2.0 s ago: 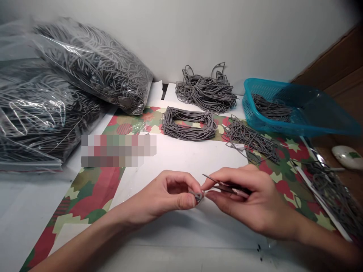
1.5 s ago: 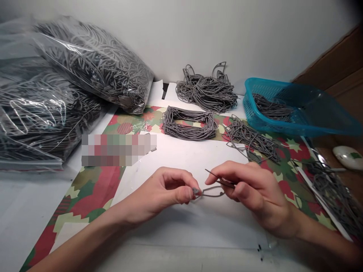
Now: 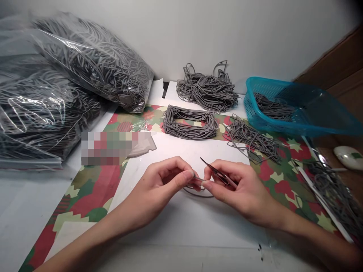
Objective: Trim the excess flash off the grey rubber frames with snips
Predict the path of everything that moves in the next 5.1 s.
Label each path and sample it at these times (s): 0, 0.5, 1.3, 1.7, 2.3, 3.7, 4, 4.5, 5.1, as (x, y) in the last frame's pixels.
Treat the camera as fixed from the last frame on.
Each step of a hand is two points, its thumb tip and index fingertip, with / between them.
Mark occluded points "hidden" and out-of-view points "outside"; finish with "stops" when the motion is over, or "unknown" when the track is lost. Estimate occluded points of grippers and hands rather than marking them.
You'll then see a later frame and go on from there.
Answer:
red-handled thread snips: (222, 175) (225, 173) (220, 174) (214, 178) (211, 179) stops
left hand: (197, 172)/(195, 185) (201, 176)/(199, 189) (193, 167)/(193, 177) (191, 168)/(193, 178) (191, 170)/(195, 179) stops
right hand: (199, 185)/(204, 188) (199, 191)/(207, 184) (208, 181)/(205, 180) (207, 185)/(207, 184) (208, 183)/(210, 183) (208, 182)/(214, 188) stops

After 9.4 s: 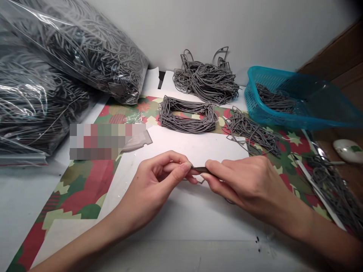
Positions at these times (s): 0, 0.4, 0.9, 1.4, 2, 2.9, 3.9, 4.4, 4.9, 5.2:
red-handled thread snips: (207, 171) (208, 170) (207, 171) (207, 172) (208, 170) (235, 158) (211, 176) (211, 175) (209, 176) (210, 171)
thin grey rubber frame: (201, 181) (201, 182) (201, 182) (201, 181) (201, 182) (208, 177) (195, 165) stops
left hand: (193, 164)/(192, 172) (190, 163)/(189, 171) (193, 166)/(193, 172) (193, 167)/(192, 173) (194, 163)/(192, 172) (195, 168)/(193, 183) stops
right hand: (208, 174)/(217, 183) (208, 173)/(218, 182) (208, 175)/(217, 182) (206, 174)/(216, 183) (208, 172)/(217, 183) (209, 163)/(224, 162) (199, 181)/(197, 184) (199, 180)/(196, 183) (204, 180)/(198, 183) (202, 177)/(203, 179)

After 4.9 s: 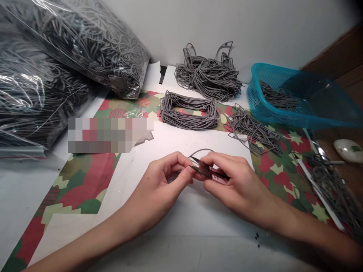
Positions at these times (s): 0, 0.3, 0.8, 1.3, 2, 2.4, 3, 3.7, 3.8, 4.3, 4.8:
red-handled thread snips: (211, 172) (212, 167) (216, 166) (212, 171) (206, 173) (208, 167) (212, 166) (207, 169) (205, 170) (204, 172) (210, 158)
right hand: (206, 176)/(201, 180) (204, 174)/(205, 176) (203, 171)/(207, 176) (203, 174)/(199, 178) (205, 176)/(198, 177) (197, 173)/(200, 177) (195, 172)/(197, 176) (198, 173)/(196, 175) (199, 173)/(195, 174) (201, 174)/(196, 173) (200, 164)/(201, 169)

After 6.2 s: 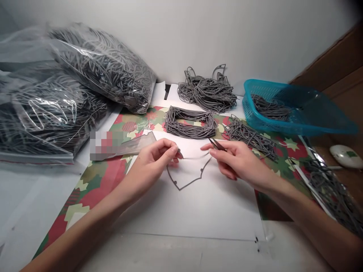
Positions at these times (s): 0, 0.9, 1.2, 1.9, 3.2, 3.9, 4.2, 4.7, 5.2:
red-handled thread snips: (220, 147) (206, 194) (219, 207) (226, 177) (211, 179) (223, 148) (223, 147) (205, 169) (207, 169)
thin grey rubber frame: (188, 169) (187, 162) (190, 165) (189, 165) (189, 165) (187, 160) (188, 158) (171, 162) (172, 166)
left hand: (180, 148)/(178, 155) (164, 146)/(169, 142) (159, 145)/(168, 140) (164, 149)/(170, 150) (160, 157)/(179, 154) (197, 183)/(195, 192) (174, 148)/(169, 169) (158, 130)/(154, 144) (165, 135)/(158, 150)
right hand: (209, 150)/(202, 152) (199, 192)/(197, 189) (207, 206)/(204, 199) (215, 170)/(211, 177) (219, 173)/(200, 169) (218, 150)/(213, 144) (218, 148)/(214, 143) (204, 168)/(196, 164) (210, 166)/(202, 170)

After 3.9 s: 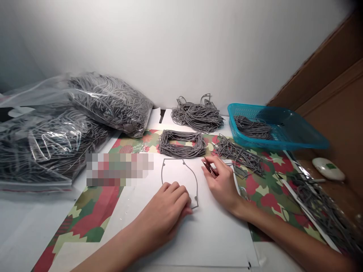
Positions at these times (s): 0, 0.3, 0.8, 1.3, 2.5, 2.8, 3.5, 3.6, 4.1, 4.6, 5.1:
red-handled thread snips: (210, 168) (210, 166) (195, 189) (197, 189) (216, 168) hidden hidden hidden (222, 175) stops
thin grey rubber frame: (180, 180) (175, 180) (163, 184) (163, 188) (176, 181) (176, 181) (179, 180) (179, 180) (181, 152) (185, 138) hidden
left hand: (187, 205)/(186, 214) (160, 173)/(157, 193) (151, 155)/(147, 168) (155, 161)/(150, 174) (141, 162)/(148, 160) (153, 168)/(158, 167) (158, 170)/(157, 178) (157, 170)/(156, 175) (160, 145)/(161, 151) (174, 131)/(171, 125) (175, 160)/(180, 157)
right hand: (207, 170)/(201, 164) (207, 168)/(202, 163) (195, 188)/(187, 184) (200, 186)/(192, 190) (217, 169)/(221, 169) (208, 172)/(207, 172) (208, 172)/(206, 180) (206, 172)/(205, 179) (196, 137)/(194, 140) (200, 131)/(201, 127) (217, 145)/(217, 140)

